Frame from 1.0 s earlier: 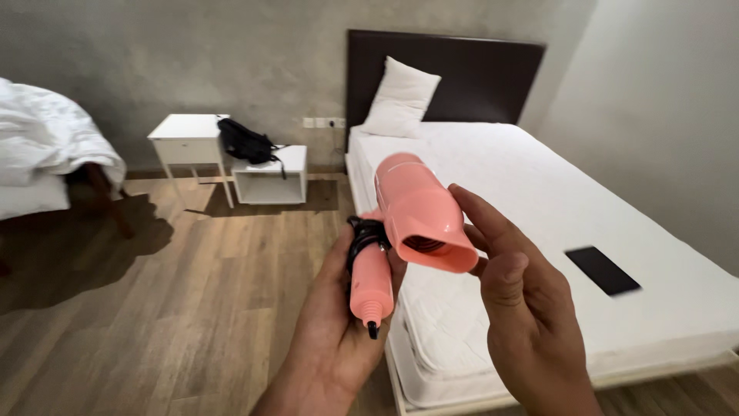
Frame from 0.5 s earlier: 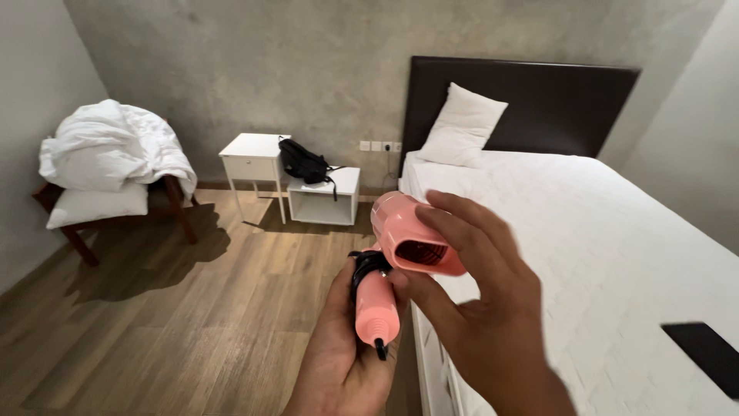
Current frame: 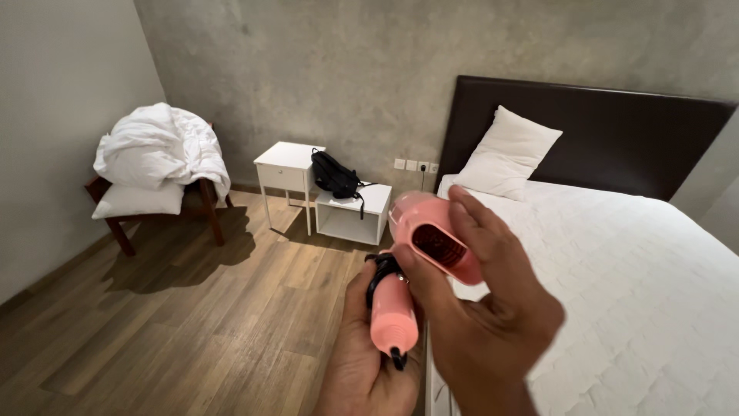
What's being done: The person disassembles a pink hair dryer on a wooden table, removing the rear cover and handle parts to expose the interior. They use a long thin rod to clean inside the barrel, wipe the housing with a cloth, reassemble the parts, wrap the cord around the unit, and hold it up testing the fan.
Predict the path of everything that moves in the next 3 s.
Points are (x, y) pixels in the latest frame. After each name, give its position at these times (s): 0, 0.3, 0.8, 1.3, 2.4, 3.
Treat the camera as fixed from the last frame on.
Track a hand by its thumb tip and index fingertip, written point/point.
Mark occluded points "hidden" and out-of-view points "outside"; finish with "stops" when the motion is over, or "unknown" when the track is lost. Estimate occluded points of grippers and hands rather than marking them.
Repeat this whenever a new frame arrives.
pink hair dryer with black cord: (416, 252) (383, 228) (324, 203) (276, 173) (315, 201) outside
left hand: (362, 267)/(385, 263) (341, 250)/(363, 246) (283, 224)/(311, 223) (257, 196)/(238, 166) (275, 234)/(260, 202) outside
right hand: (405, 252)/(453, 208) (374, 217)/(405, 170) (427, 185)/(451, 134) (376, 157)/(332, 153) (301, 251)/(358, 163) outside

